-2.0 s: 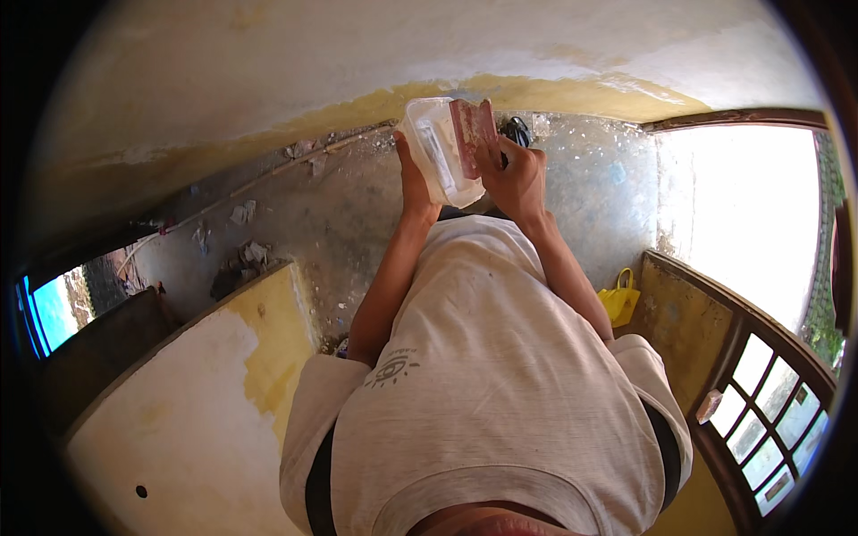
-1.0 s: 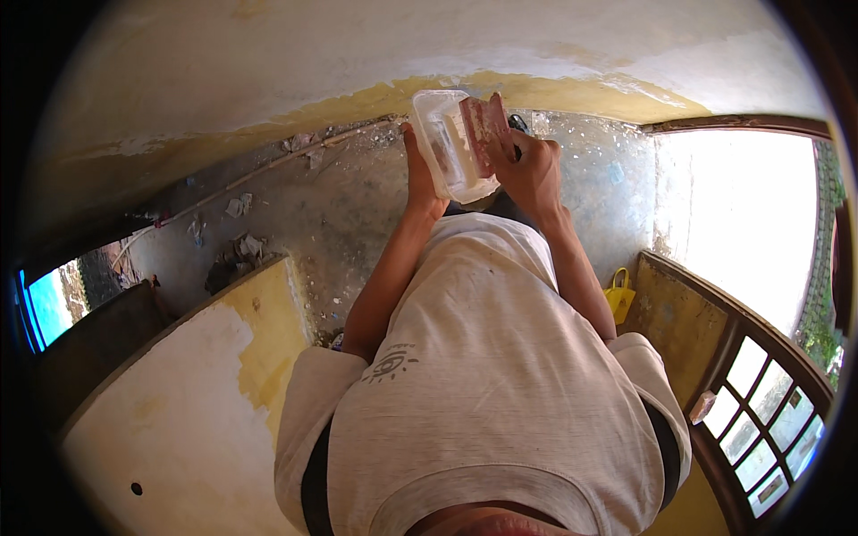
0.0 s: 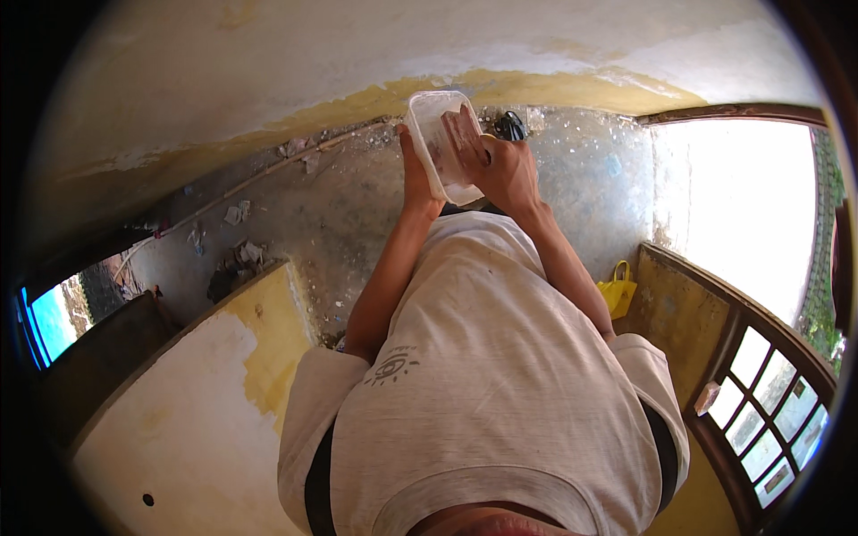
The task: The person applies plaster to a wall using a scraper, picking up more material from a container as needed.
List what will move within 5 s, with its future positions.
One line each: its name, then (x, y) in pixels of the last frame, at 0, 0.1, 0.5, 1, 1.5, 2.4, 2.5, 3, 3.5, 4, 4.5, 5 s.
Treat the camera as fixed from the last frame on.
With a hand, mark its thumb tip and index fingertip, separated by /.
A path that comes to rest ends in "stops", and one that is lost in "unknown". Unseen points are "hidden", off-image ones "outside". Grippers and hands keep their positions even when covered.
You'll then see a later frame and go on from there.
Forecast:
clear plastic plaster container: (442, 149) (442, 149) (442, 147) (447, 143) (455, 133) (533, 119) (541, 117) (585, 114) (599, 120) (600, 129) (606, 110) (652, 85)
red plastic scraper: (463, 138) (470, 134) (480, 128) (466, 135) (471, 128) (557, 109) (574, 104) (614, 109) (637, 114) (612, 127) (644, 110) (695, 95)
right hand: (470, 149)/(483, 159) (473, 148)/(485, 160) (487, 137)/(499, 147) (472, 146)/(484, 156) (479, 139)/(491, 149) (562, 118)/(571, 132) (580, 116)/(587, 131) (620, 118)/(626, 134) (645, 123)/(650, 135) (625, 133)/(620, 143) (661, 115)/(648, 127) (704, 114)/(697, 107)

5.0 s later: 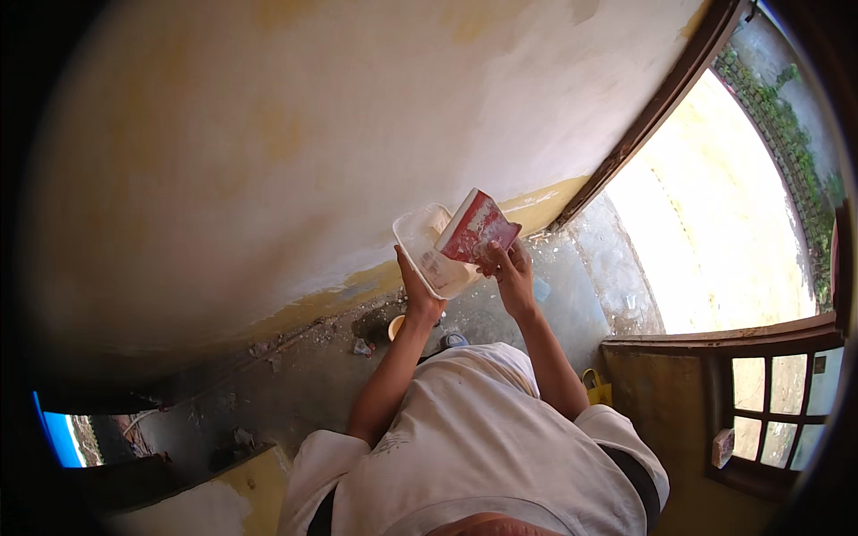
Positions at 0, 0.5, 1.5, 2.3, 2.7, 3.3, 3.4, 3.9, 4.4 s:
clear plastic plaster container: (433, 251) (417, 259) (326, 289) (334, 296) (340, 298) (349, 299) (349, 298) (349, 297) (357, 297)
red plastic scraper: (477, 229) (489, 142) (463, 23) outside (484, 87) outside (510, 14) outside (453, 146)
left hand: (403, 244)/(432, 226) (376, 250)/(405, 234) (303, 282)/(324, 267) (310, 289)/(329, 275) (315, 291)/(335, 277) (325, 289)/(346, 275) unknown
right hand: (494, 243)/(488, 239) (501, 143)/(495, 139) (488, 9)/(486, 13) outside (510, 79)/(503, 85) outside (545, 22)/(536, 29) outside (475, 132)/(467, 135)

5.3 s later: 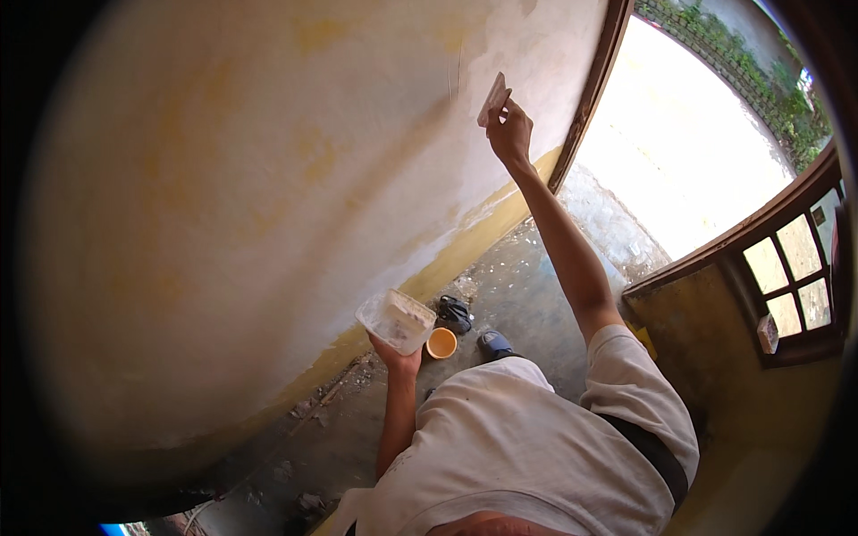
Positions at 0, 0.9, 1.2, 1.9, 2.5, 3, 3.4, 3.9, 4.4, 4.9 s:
clear plastic plaster container: (395, 320) (370, 333) (371, 326) (377, 328) (378, 321) (371, 324) stops
red plastic scraper: (495, 100) (354, 128) (457, 137) (466, 103) (476, 104) (365, 165) (330, 147) (400, 87) (504, 64) (360, 124)
left hand: (368, 321)/(385, 303) (345, 334)/(361, 314) (346, 329)/(360, 311) (352, 329)/(366, 310) (353, 324)/(368, 305) (347, 327)/(361, 308) stops
right hand: (485, 107)/(486, 106) (345, 164)/(350, 133) (448, 159)/(456, 139) (455, 125)/(460, 107) (466, 125)/(470, 107) (382, 185)/(376, 163) (340, 176)/(331, 153) (394, 115)/(402, 89) (501, 70)/(504, 65) (377, 149)/(371, 129)

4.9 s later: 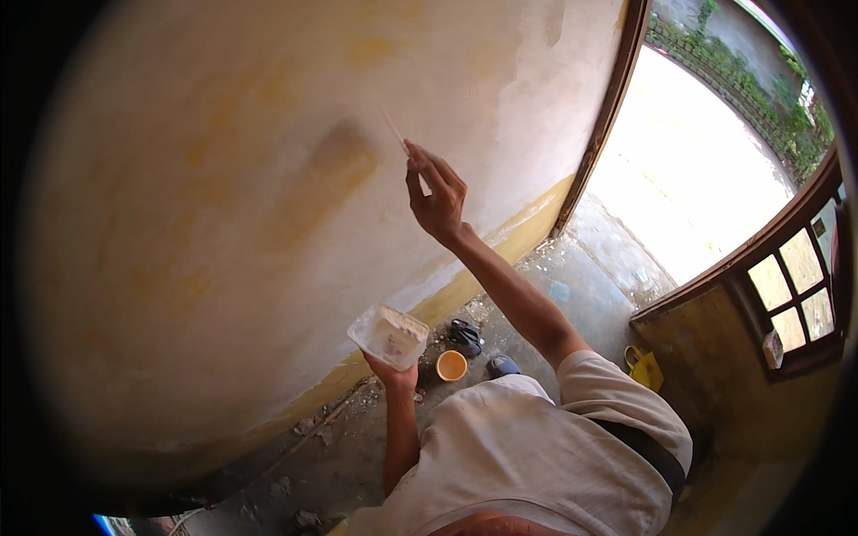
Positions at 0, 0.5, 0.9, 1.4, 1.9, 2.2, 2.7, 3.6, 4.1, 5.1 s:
clear plastic plaster container: (389, 336) (396, 340) (399, 342) (397, 341) (400, 338) (397, 342) (399, 343) (392, 345) (390, 350) (460, 320)
red plastic scraper: (398, 137) (385, 181) (430, 96) (523, 72) (513, 105) (366, 147) (413, 49) (341, 202) (388, 143) (471, 306)
left hand: (364, 339)/(378, 320) (371, 342)/(386, 323) (372, 344)/(388, 324) (372, 343)/(386, 324) (373, 339)/(388, 320) (371, 345)/(386, 325) (372, 344)/(386, 323) (368, 346)/(383, 327) (365, 353)/(377, 332) (422, 319)/(447, 301)
right hand: (413, 162)/(409, 143) (409, 201)/(402, 181) (421, 127)/(428, 104) (504, 91)/(512, 74) (503, 113)/(509, 101) (374, 181)/(369, 152) (412, 92)/(410, 60) (380, 213)/(369, 191) (393, 181)/(395, 153) (483, 300)/(482, 292)

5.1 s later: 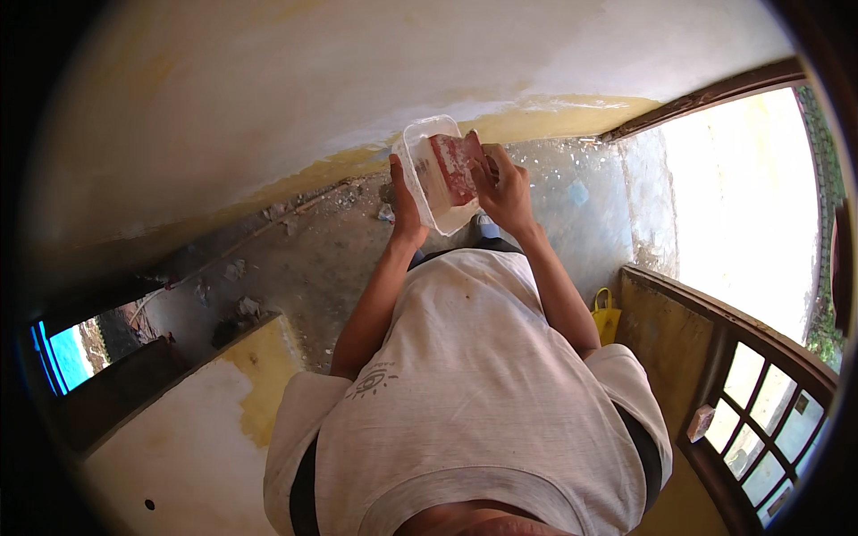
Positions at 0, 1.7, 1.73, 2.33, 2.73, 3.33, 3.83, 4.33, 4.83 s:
clear plastic plaster container: (438, 176) (493, 145) (495, 143) (509, 82) (423, 107) (331, 156) stops
red plastic scraper: (459, 166) (533, 134) (537, 132) (595, 61) outside hidden outside outside hidden
left hand: (391, 157)/(436, 146) (456, 129)/(493, 119) (459, 128)/(498, 117) (462, 80)/(508, 58) (360, 108)/(411, 80) (285, 162)/(329, 130) (284, 167)/(326, 137) unknown
right hand: (476, 165)/(479, 156) (554, 131)/(545, 130) (558, 132)/(549, 128) (619, 97)/(618, 80) outside unknown

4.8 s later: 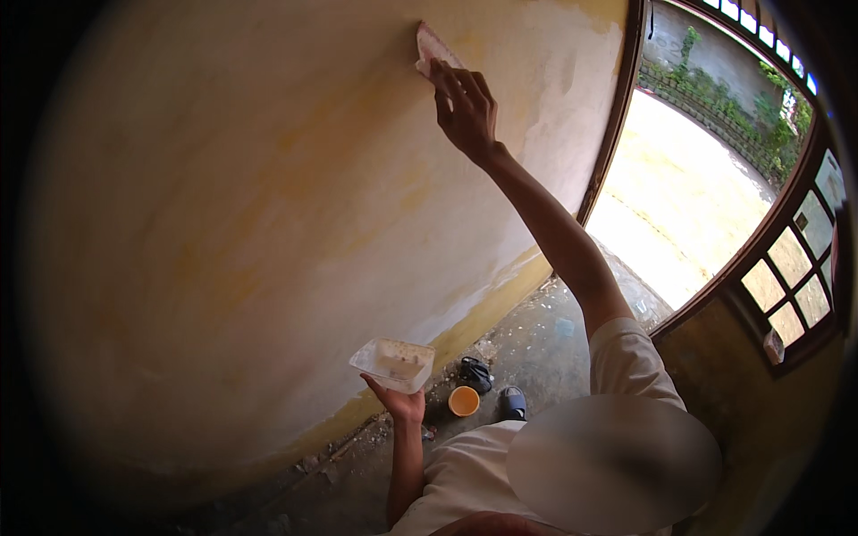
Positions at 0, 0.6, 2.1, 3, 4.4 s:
clear plastic plaster container: (393, 364) (401, 359) (403, 350) (413, 340) (432, 340)
red plastic scraper: (434, 52) (461, 59) (392, 153) (525, 44) (448, 315)
left hand: (362, 376)/(381, 349) (365, 370)/(386, 345) (372, 358)/(393, 335) (381, 349)/(400, 326) (393, 343)/(420, 325)
right hand: (446, 88)/(440, 63) (457, 95)/(456, 71) (425, 168)/(416, 150) (512, 71)/(514, 52) (460, 313)/(458, 304)

